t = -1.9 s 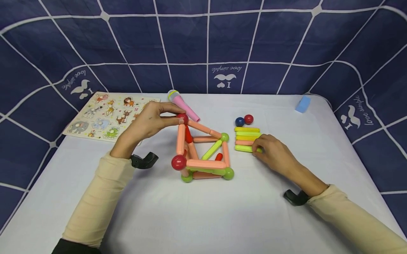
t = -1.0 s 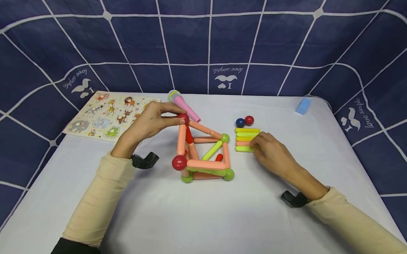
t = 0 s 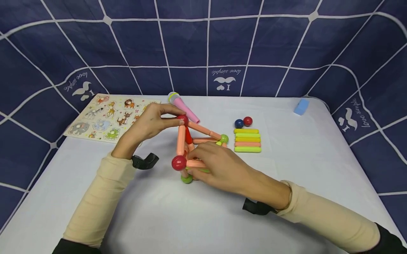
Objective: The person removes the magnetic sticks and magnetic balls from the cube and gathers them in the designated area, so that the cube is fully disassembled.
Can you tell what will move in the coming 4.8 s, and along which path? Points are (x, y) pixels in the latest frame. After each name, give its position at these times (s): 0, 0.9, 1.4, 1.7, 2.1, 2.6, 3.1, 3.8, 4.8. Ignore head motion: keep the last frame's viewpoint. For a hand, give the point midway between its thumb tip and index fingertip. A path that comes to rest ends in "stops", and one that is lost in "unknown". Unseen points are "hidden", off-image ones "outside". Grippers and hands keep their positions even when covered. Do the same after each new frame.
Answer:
long pink magnetic stick: (203, 164) (217, 163) (245, 156) (250, 157) (248, 157) (248, 154) stops
right hand: (185, 168) (201, 167) (234, 159) (242, 160) (241, 160) (242, 159) (240, 157) (215, 176) (182, 169)

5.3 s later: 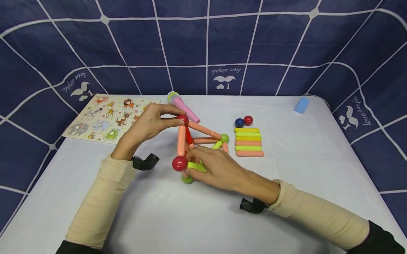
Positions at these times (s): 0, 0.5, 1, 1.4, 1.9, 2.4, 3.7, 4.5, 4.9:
magnetic stick-and-ball cube frame: (200, 145) (199, 146) (201, 153) (202, 153) (201, 153) (199, 155) (203, 153) stops
long pink magnetic stick: (191, 147) (191, 147) (191, 147) (191, 147) (191, 147) (191, 157) (227, 147) (248, 158) (248, 157)
left hand: (181, 119) (181, 119) (181, 119) (180, 120) (171, 125) (176, 123) stops
right hand: (182, 169) (181, 170) (207, 174) (224, 177) (224, 163) (186, 151) (217, 148) (239, 161) (237, 159)

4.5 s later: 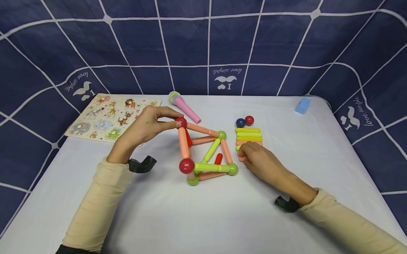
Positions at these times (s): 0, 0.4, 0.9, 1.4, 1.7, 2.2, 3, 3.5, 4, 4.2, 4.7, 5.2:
magnetic stick-and-ball cube frame: (205, 152) (204, 152) (204, 154) (202, 155) (205, 153) (204, 152) (204, 152) (205, 152) (200, 155) stops
long pink magnetic stick: (249, 157) (249, 156) (252, 157) (258, 158) (258, 158) (258, 158) (258, 158) (258, 158) hidden hidden hidden hidden
short red magnetic stick: (189, 139) (189, 139) (189, 139) (190, 138) (204, 138) (247, 156) (251, 164) hidden hidden hidden hidden hidden
red magnetic ball: (186, 166) (186, 166) (186, 166) (186, 166) (186, 166) (186, 166) (186, 166) (186, 166) (186, 166) (186, 166) (186, 166) (227, 161)
long pink magnetic stick: (184, 143) (184, 143) (184, 143) (184, 143) (184, 143) (184, 143) (184, 143) (184, 143) (184, 143) (184, 143) (184, 143) (213, 162)
left hand: (179, 121) (178, 121) (179, 121) (179, 121) (179, 121) (179, 121) (179, 121) (177, 122) (164, 144) (165, 153) (180, 166) (222, 168)
right hand: (240, 161) (238, 159) (192, 142) (185, 141) (203, 141) (246, 159) (253, 171) (229, 171) (230, 153) (226, 148) (226, 144) (230, 159)

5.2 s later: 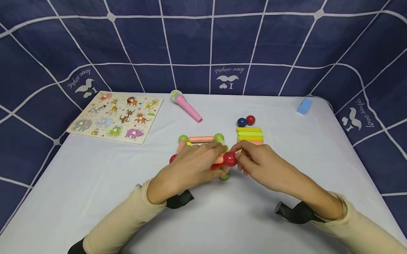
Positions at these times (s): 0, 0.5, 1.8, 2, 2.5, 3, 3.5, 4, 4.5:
red magnetic ball: (230, 159) (230, 159) (234, 158) (234, 158) (234, 159) (235, 160) (238, 161) stops
long pink magnetic stick: (215, 160) hidden (221, 160) (221, 160) (221, 160) (220, 161) (219, 162) (220, 164) (165, 214)
right hand: (232, 158) (225, 164) (229, 161) (230, 161) (230, 162) (233, 163) stops

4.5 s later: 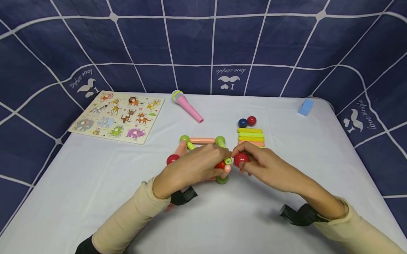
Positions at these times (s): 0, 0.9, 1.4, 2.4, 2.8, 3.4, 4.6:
red magnetic ball: (241, 160) (264, 123) (262, 125) stops
long pink magnetic stick: (170, 206) (170, 206) (170, 206) (170, 206) (164, 227) (206, 209) (250, 170)
left hand: (225, 172) (194, 152) (180, 163) (177, 168) stops
right hand: (236, 162) (262, 122) (263, 124) (181, 224) (167, 230) (209, 212) (251, 174)

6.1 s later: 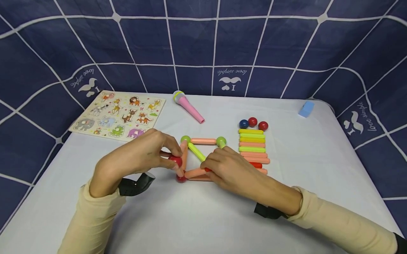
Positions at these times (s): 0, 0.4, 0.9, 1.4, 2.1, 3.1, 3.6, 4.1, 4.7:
short red magnetic stick: (209, 169) (220, 162) (234, 151) (261, 156) (274, 168) stops
long pink magnetic stick: (227, 171) (227, 171) (227, 171) (227, 171) (227, 171) (227, 171) (227, 171) (231, 174) (234, 177)
right hand: (202, 174) (203, 171) (227, 153) (255, 159) (270, 173) (227, 182) (220, 177) (223, 182) (234, 184)

